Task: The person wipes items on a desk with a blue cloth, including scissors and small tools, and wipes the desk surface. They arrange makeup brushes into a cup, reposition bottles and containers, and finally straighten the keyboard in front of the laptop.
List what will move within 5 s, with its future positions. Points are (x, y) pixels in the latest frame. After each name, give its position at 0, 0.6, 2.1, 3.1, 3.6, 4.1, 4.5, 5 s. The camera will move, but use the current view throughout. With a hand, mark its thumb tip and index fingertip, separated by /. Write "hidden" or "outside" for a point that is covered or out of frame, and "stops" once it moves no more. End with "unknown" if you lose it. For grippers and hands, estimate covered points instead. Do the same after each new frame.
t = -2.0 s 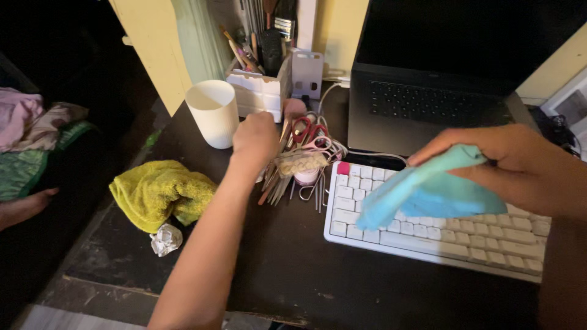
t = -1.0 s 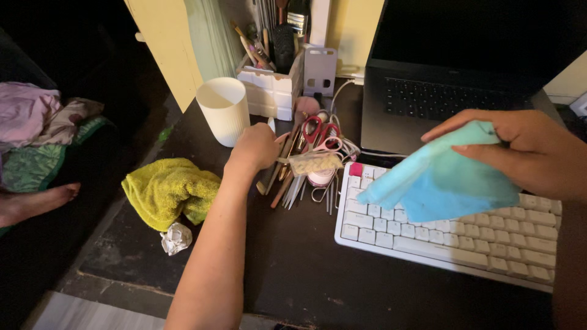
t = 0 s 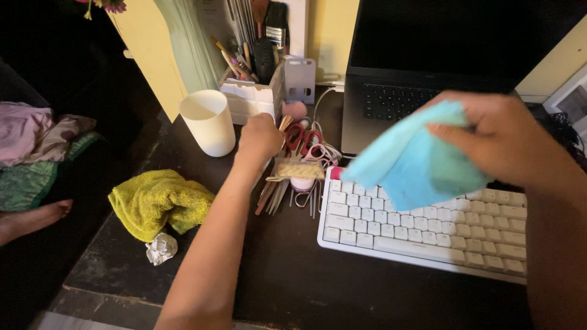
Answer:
light blue cloth: (420, 159) (350, 114) (431, 100) (404, 122) (407, 121) (403, 130) (404, 110) (400, 108)
fluffy pink brush with rose-gold handle: (285, 125) (324, 92) (155, 28) (201, 82) (205, 80) (211, 75) stops
red-handled scissors: (299, 150) (299, 150) (299, 150) (299, 150) (299, 150) (311, 137) (305, 133) (286, 112)
pink-handled scissors: (314, 157) (314, 157) (314, 157) (314, 157) (314, 157) (308, 146) (303, 138) (298, 128)
clear packet of beige pads: (300, 170) (300, 170) (300, 170) (300, 170) (300, 170) (300, 170) (300, 170) (283, 169)
left hand: (281, 131)/(267, 127) (339, 111)/(345, 102) outside (211, 75)/(199, 76) (216, 84)/(183, 73) (309, 148)/(305, 123) (308, 143)/(294, 124) (294, 110)/(296, 101)
right hand: (431, 130)/(415, 130) (351, 135)/(350, 113) (461, 72)/(444, 65) (417, 104)/(401, 95) (420, 103)/(405, 92) (413, 111)/(399, 102) (423, 85)/(414, 84) (419, 84)/(410, 83)

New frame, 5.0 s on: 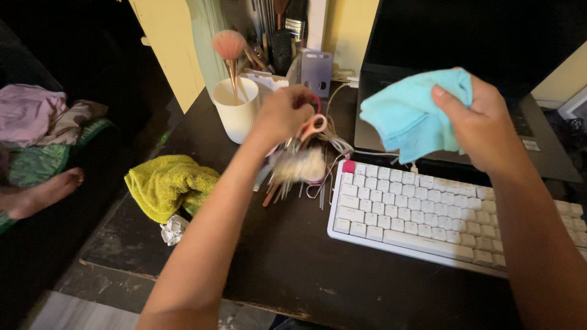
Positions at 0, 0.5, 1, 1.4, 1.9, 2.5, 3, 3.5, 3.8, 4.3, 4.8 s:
light blue cloth: (415, 113) (412, 113) (368, 110) (347, 123) (400, 91) outside outside outside (303, 6) (355, 1) (315, 67)
red-handled scissors: (305, 110) (307, 101) (341, 58) (325, 47) (334, 109) outside outside (301, 12) (285, 23) (290, 36) (284, 27)
pink-handled scissors: (313, 128) (303, 130) (253, 179) stops
clear packet of beige pads: (298, 166) (271, 228) stops
left hand: (309, 111)/(312, 102) (309, 99)/(313, 92) (357, 59)/(349, 55) (340, 49)/(318, 20) (337, 116)/(346, 131) (301, 61)/(278, 55) (279, 68)/(253, 48) (287, 69)/(264, 45) (288, 69)/(265, 49) (289, 66)/(262, 50) (271, 62)/(263, 44)
right hand: (435, 90)/(426, 90) (434, 91)/(422, 89) (370, 120)/(386, 74) (344, 130)/(352, 81) (398, 96)/(391, 71) outside outside outside (286, 27)/outside outside (309, 56)/(305, 27)

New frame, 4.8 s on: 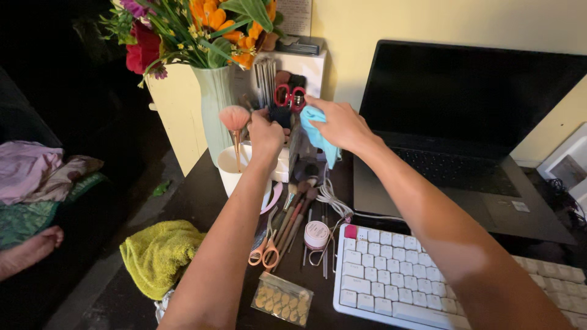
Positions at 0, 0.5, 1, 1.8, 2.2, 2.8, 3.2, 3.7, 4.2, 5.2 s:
light blue cloth: (318, 131) (327, 131) (386, 152) (410, 164) (398, 158) (323, 191) (366, 168) (364, 173) (369, 173) (379, 165)
small dark-bristled makeup brush: (301, 192) (301, 192) (301, 192) (298, 186) (295, 169) (256, 128) (212, 107) (229, 128) (222, 127) (222, 127)
left hand: (276, 125)/(268, 109) (279, 126)/(262, 107) (296, 135)/(274, 115) (306, 210)/(296, 196) (298, 173)/(291, 172) (255, 127)/(259, 124) (217, 106)/(194, 76) (227, 125)/(211, 108) (229, 142)/(202, 133) (269, 78)/(270, 70)
right hand: (312, 123)/(307, 97) (319, 119)/(322, 111) (388, 132)/(380, 132) (414, 143)/(404, 142) (412, 134)/(395, 135) (371, 209)/(319, 195) (398, 184)/(358, 163) (397, 187)/(354, 165) (409, 188)/(360, 164) (411, 184)/(368, 159)

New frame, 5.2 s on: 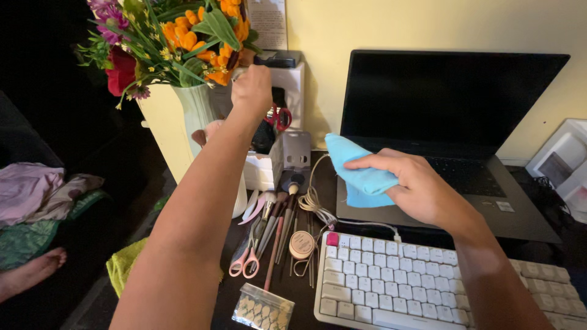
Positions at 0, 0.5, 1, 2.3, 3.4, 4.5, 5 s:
light blue cloth: (360, 171) (362, 173) (360, 173) (355, 181) (357, 181) (355, 188) (355, 185)
large brown angled makeup brush: hidden hidden hidden (219, 146) (197, 142) stops
left hand: (259, 92)/(261, 85) (269, 65)/(272, 60) (262, 7)/(268, 2) (222, 135)/(213, 124) (250, 135)/(248, 127) (248, 107)/(251, 95) (250, 98)/(258, 77)
right hand: (391, 189)/(349, 165) (391, 188)/(349, 166) (392, 189)/(350, 165) (380, 191)/(343, 170) (384, 191)/(343, 170) (377, 198)/(342, 179) (382, 196)/(344, 178)

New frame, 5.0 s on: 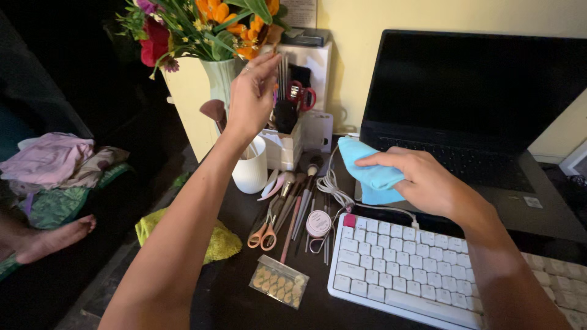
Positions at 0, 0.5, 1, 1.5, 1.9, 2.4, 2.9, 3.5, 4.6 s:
light blue cloth: (371, 171) (373, 141) (331, 171) (349, 177) (350, 177) (354, 174) (377, 163) (395, 150) (316, 151)
thin purple and orange brush: (273, 92) (294, 129) (305, 138) (227, 121) (239, 139) (241, 144) stops
left hand: (269, 79)/(278, 57) (277, 82)/(271, 71) (286, 95)/(268, 81) (212, 82)/(204, 65) (233, 121)/(224, 106) (236, 130)/(218, 108) (263, 147)/(261, 136) (284, 192)/(281, 178) (317, 160)/(321, 138)
right hand: (398, 183)/(360, 163) (404, 165)/(368, 125) (345, 180)/(334, 167) (358, 195)/(342, 176) (369, 198)/(341, 178) (373, 193)/(345, 175) (403, 180)/(367, 165) (427, 175)/(389, 153) (335, 192)/(301, 165)

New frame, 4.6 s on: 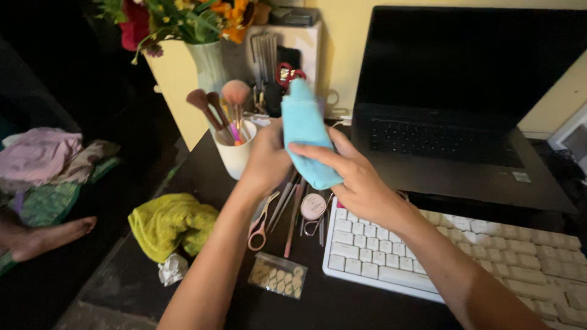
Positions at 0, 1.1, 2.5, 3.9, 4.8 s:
light blue cloth: (307, 136) (382, 89) (371, 118) (366, 132) (312, 158)
makeup brush with silver and white handle: hidden (310, 140) (215, 60) (235, 121) (235, 121)
dark-handled brush with pale tip: (297, 165) (297, 165) (297, 165) (305, 167) (274, 105)
left hand: (309, 145)/(313, 124) (313, 148)/(311, 132) (228, 68)/(215, 56) (299, 180)/(291, 172) (281, 109)/(286, 117)
right hand: (328, 176)/(293, 150) (404, 149)/(367, 119) (402, 159)/(355, 130) (398, 166)/(353, 142) (345, 191)/(315, 184)

